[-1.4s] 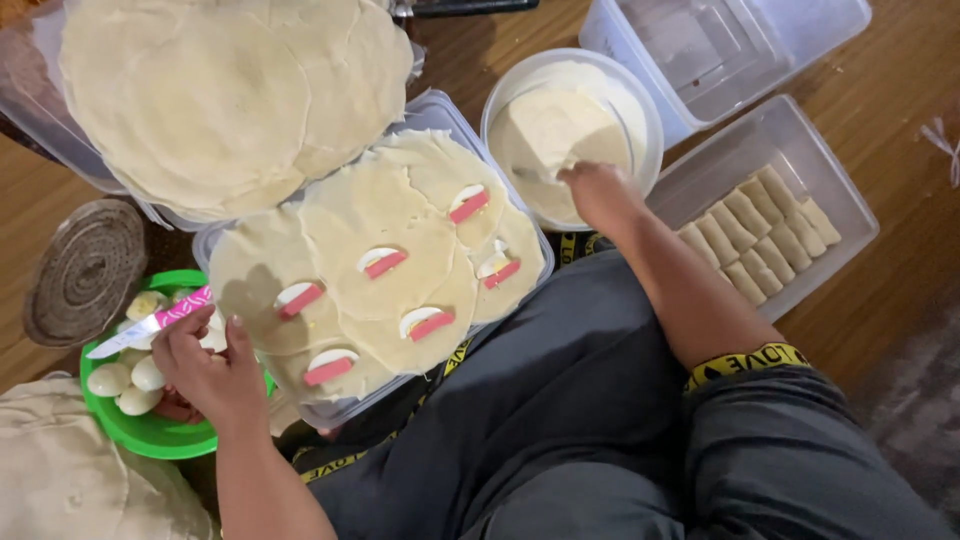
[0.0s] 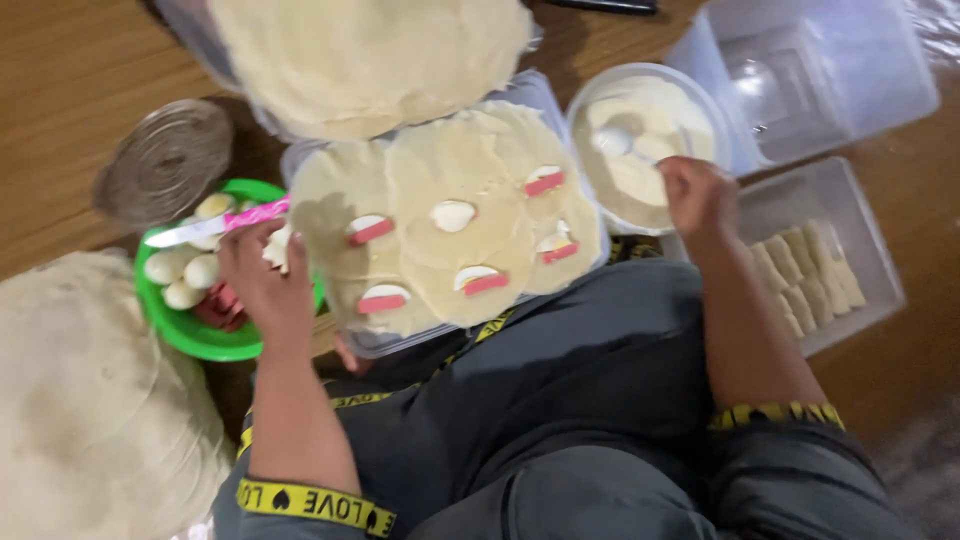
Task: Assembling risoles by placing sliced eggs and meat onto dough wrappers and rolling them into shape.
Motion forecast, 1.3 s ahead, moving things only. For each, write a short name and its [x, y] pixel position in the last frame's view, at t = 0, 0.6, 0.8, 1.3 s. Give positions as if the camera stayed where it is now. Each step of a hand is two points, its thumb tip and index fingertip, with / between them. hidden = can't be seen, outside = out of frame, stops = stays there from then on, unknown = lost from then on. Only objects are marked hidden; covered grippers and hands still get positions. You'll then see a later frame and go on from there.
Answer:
metal spoon: [630, 150] [623, 191] [632, 170] [631, 157]
right hand: [663, 177]/[659, 174] [670, 208]/[661, 214] [670, 194]/[664, 197] [665, 178]/[663, 180]

